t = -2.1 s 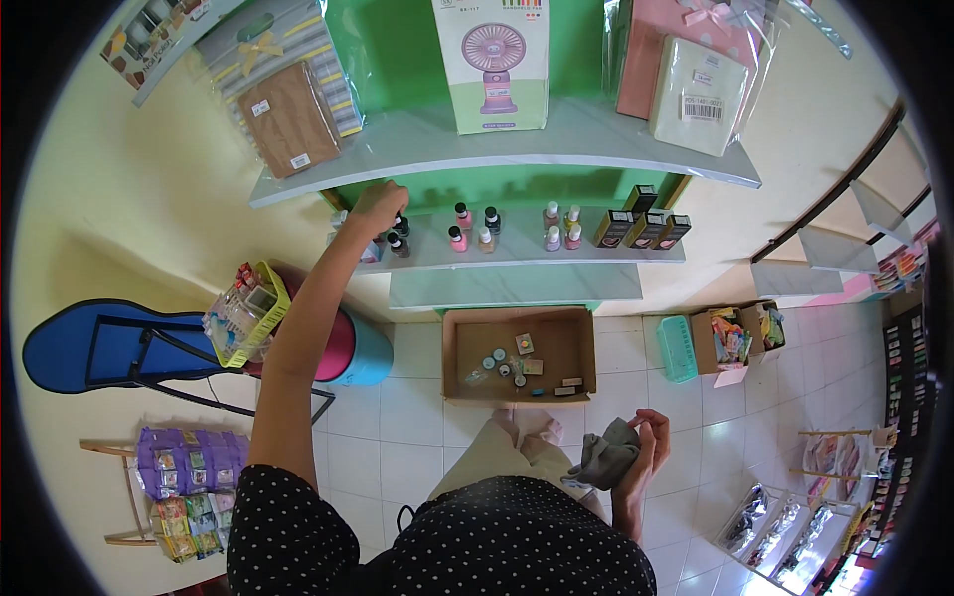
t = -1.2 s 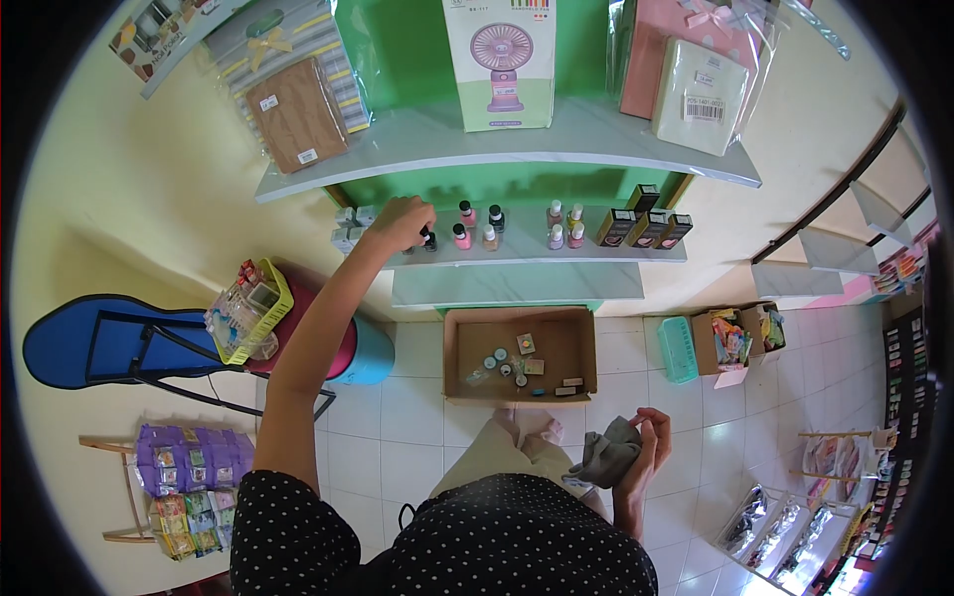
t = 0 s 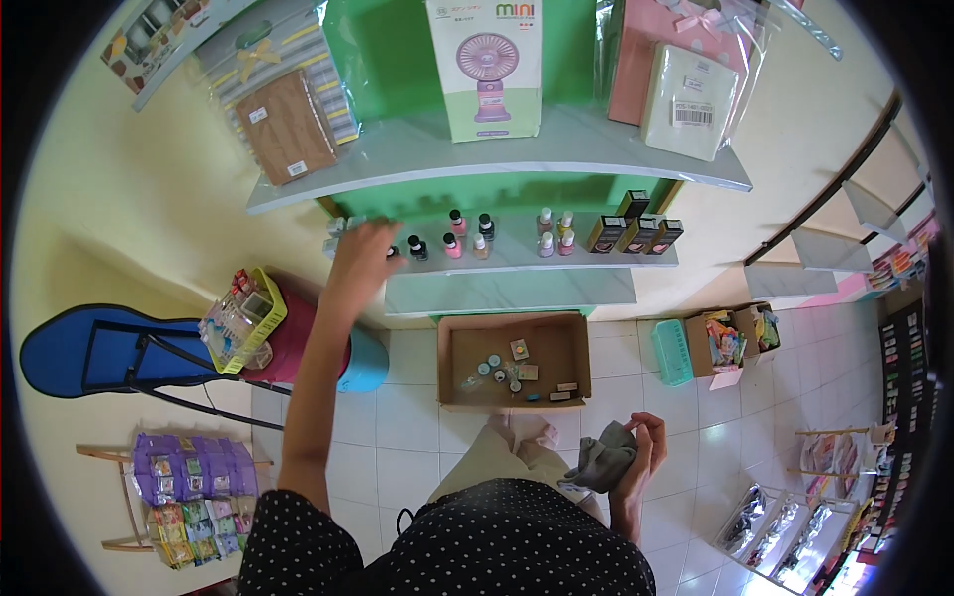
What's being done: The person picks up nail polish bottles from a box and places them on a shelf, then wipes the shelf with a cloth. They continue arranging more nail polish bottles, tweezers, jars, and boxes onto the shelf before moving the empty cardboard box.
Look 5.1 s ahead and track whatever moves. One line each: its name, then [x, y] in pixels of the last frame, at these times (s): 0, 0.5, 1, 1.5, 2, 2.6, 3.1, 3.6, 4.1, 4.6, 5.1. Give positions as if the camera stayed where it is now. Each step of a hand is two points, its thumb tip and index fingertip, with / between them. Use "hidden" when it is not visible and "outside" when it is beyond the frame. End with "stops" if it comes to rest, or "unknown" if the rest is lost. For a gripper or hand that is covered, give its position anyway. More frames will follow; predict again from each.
gray cloth: [602, 459] [481, 440] [446, 429] [446, 422] [446, 420] [446, 421] [443, 424] [443, 421] [442, 415] [441, 416] [449, 416]
black nail polish bottle: [486, 226] [486, 226] [485, 227] [509, 246] hidden hidden [468, 247] stops
left hand: [408, 270]/[407, 237] [468, 401]/[483, 382] [417, 411]/[429, 396] [419, 403]/[431, 389] [420, 402]/[431, 389] [421, 405]/[431, 389] [418, 410]/[429, 395] [420, 407]/[428, 393] [422, 402]/[429, 388] stops
right hand: [640, 426]/[631, 420] [465, 382]/[469, 360] [490, 232]/[475, 221] [515, 250]/[507, 245] [478, 252]/[463, 222] [394, 254]/[383, 232] [388, 263]/[385, 252] [389, 263]/[384, 243] [421, 263]/[419, 246] [445, 252]/[435, 227] [445, 255]/[445, 251]

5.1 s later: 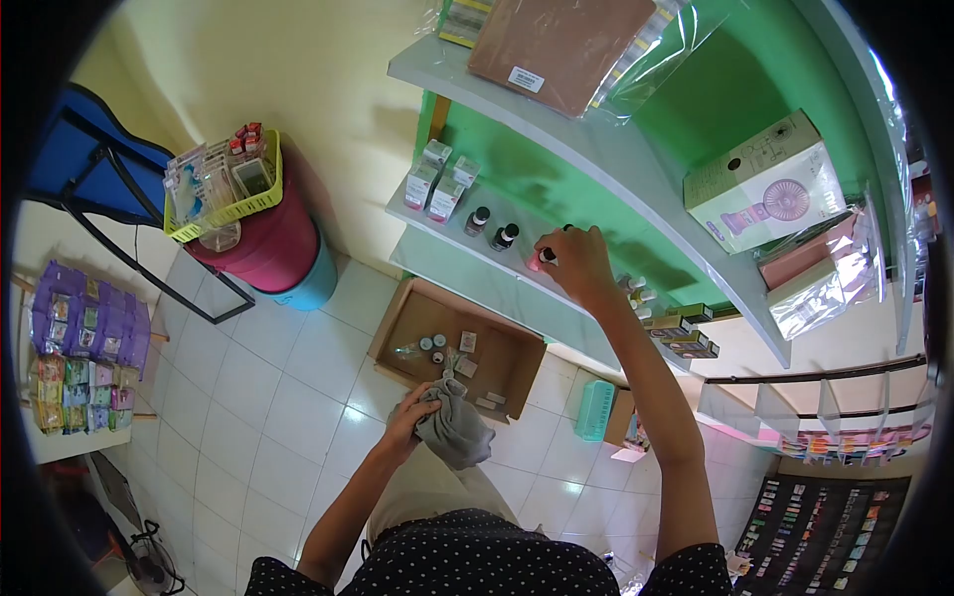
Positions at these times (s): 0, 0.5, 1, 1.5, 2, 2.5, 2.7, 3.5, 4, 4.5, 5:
right hand: [540, 264]/[545, 262] [571, 244]/[565, 214] [554, 246]/[548, 228] [569, 293]/[574, 268] [563, 286]/[571, 273] [562, 289]/[570, 266] [589, 298]/[596, 263] [586, 301]/[589, 276] [628, 322]/[631, 296] [620, 315]/[621, 305] [637, 325]/[639, 308]

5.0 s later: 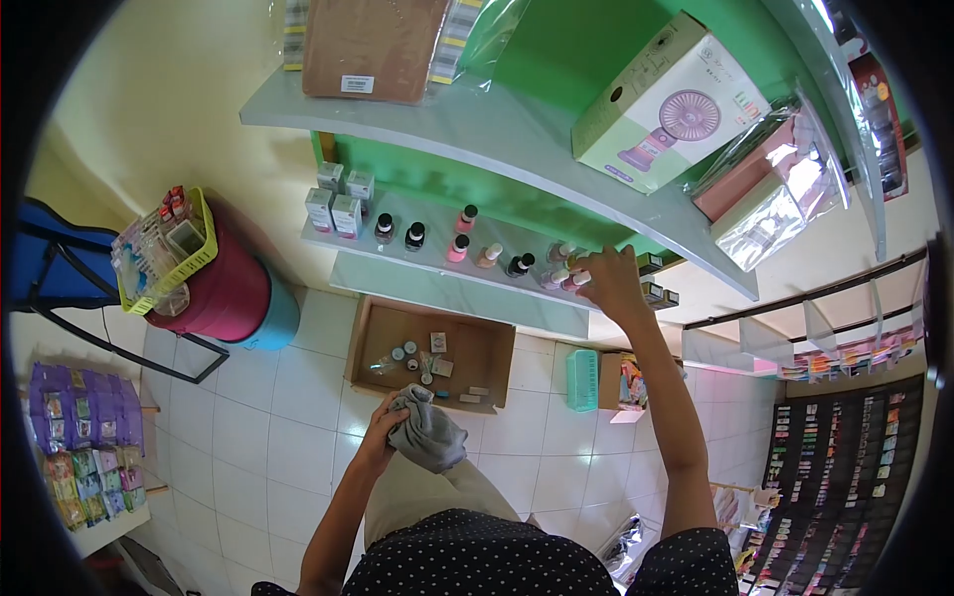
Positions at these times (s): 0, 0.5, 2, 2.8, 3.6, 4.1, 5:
gray cloth: [426, 431] [425, 430] [431, 430] [611, 439] [633, 363] [431, 278] [408, 206]
pink nail polish bottle: [467, 219] [467, 219] [467, 219] [469, 218] [462, 222] [447, 352] [290, 406]
left hand: [408, 409]/[414, 395] [405, 410]/[413, 393] [413, 411]/[419, 394] [480, 216]/[492, 178] [474, 228]/[474, 215] [431, 363]/[444, 333] [251, 407]/[284, 390]
right hand: [578, 292]/[577, 273] [586, 287]/[583, 266] [567, 257]/[566, 238] [621, 448]/[610, 436] [667, 351]/[640, 340] [455, 283]/[421, 276] [400, 208]/[424, 197]

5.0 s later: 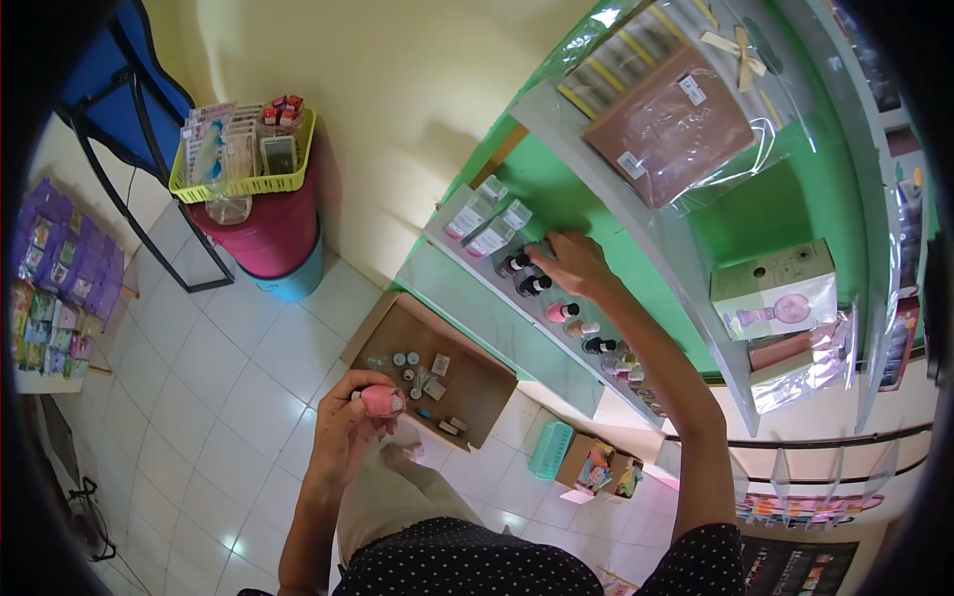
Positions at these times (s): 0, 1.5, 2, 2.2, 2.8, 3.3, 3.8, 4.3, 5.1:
gray cloth: [537, 253] [578, 287] [618, 274] [630, 422] [586, 568] [592, 563] [594, 562] [448, 554] [427, 511]
pink nail polish bottle: [379, 401] [408, 388] [466, 373] [563, 336] [584, 283] [578, 284] [587, 292] stops
left hand: [359, 396]/[385, 384] [403, 384]/[416, 372] [466, 378]/[473, 350] [572, 342]/[576, 318] [578, 286]/[586, 281] [568, 291]/[578, 280] [588, 286]/[587, 260] [385, 516]/[376, 504] [354, 420]/[359, 400]
right hand: [532, 253]/[550, 251] [581, 292]/[583, 292] [623, 283]/[625, 273] [653, 403]/[643, 394] [609, 565]/[606, 555] [614, 558]/[611, 549] [618, 556]/[610, 547] [442, 546]/[445, 543] [420, 499]/[415, 500]

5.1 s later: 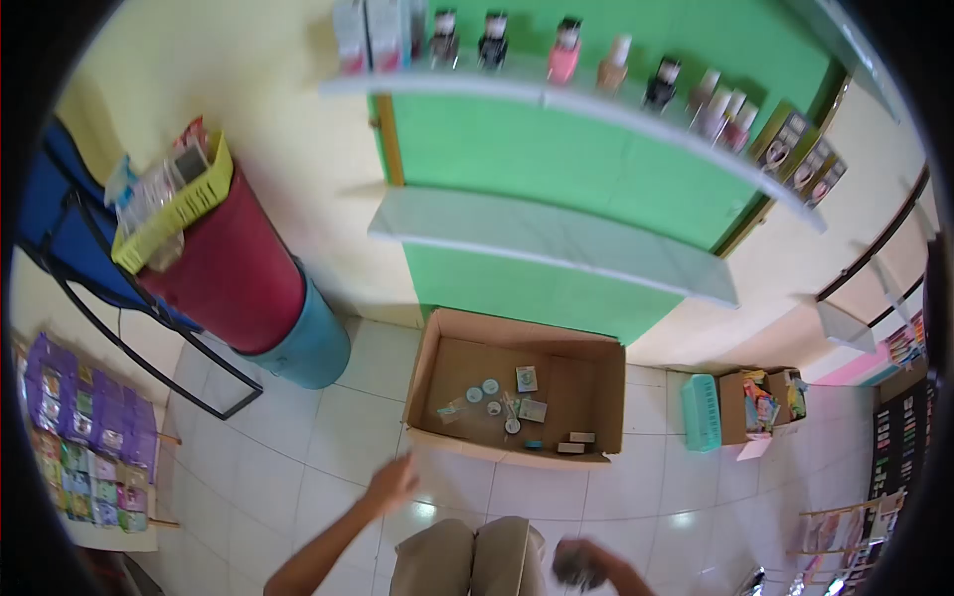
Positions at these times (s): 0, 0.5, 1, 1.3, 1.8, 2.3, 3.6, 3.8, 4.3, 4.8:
gray cloth: [575, 566] [700, 393] [708, 264] [708, 263] [703, 264] [401, 201] [506, 208] [465, 209] [570, 371] [539, 395]
pink tweezers in clear wrapper: hidden hidden hidden hidden hidden hidden [514, 358] [514, 358] [514, 358] [511, 401]
left hand: [419, 480]/[414, 449] [424, 394]/[413, 362] [414, 231]/[375, 209] [413, 225]/[370, 208] [413, 230]/[363, 215] [412, 235]/[355, 225] [407, 227]/[363, 213] [406, 226]/[363, 210] [442, 302]/[403, 280] [454, 414]/[452, 398]
right hand: [559, 554]/[553, 557] [726, 388]/[712, 375] [708, 267]/[713, 259] [708, 267]/[713, 261] [704, 265]/[705, 259] [389, 207]/[390, 203] [498, 217]/[497, 211] [434, 217]/[435, 212] [566, 363]/[571, 369] [508, 416]/[511, 414]

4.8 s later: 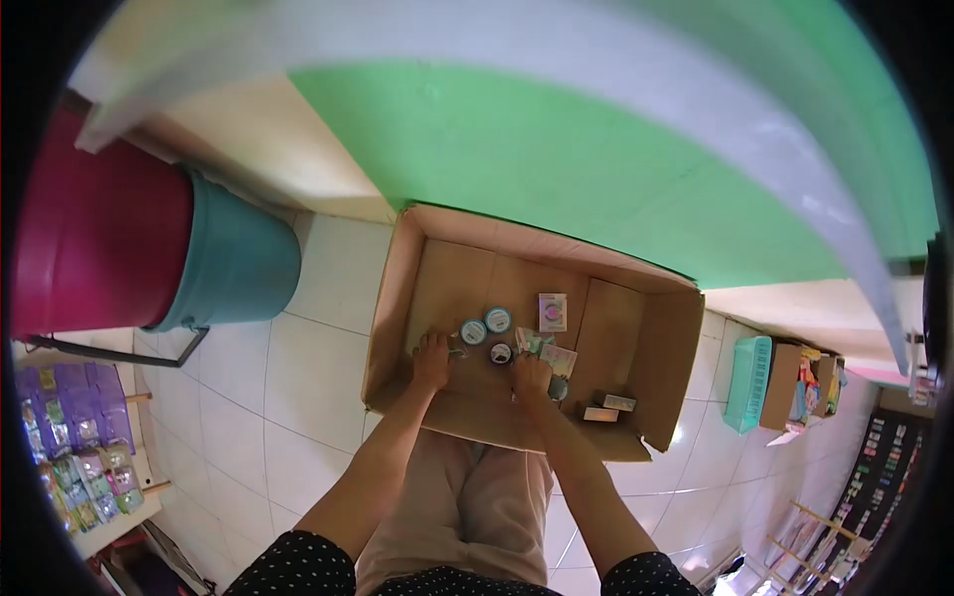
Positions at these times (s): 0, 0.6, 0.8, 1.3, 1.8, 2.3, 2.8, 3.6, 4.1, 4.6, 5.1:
gray cloth: [586, 422] [533, 395] [522, 389] [645, 553] outside outside hidden [559, 32] [842, 409] [836, 454] hidden
pink tweezers in clear wrapper: [526, 343] [524, 347] [529, 356] [568, 537] outside [823, 546] hidden [288, 11] [224, 4] outside hidden
teal tweezers in clear wrapper: [452, 352] [451, 360] [451, 363] [488, 543] outside outside hidden hidden [32, 343] hidden hidden
left hand: [444, 361]/[441, 338] [453, 358]/[448, 347] [460, 353]/[452, 337] [485, 497]/[538, 499] outside unknown
right hand: [521, 365]/[525, 361] [520, 369]/[526, 366] [535, 368]/[537, 365] [619, 532]/[610, 525] outside unknown

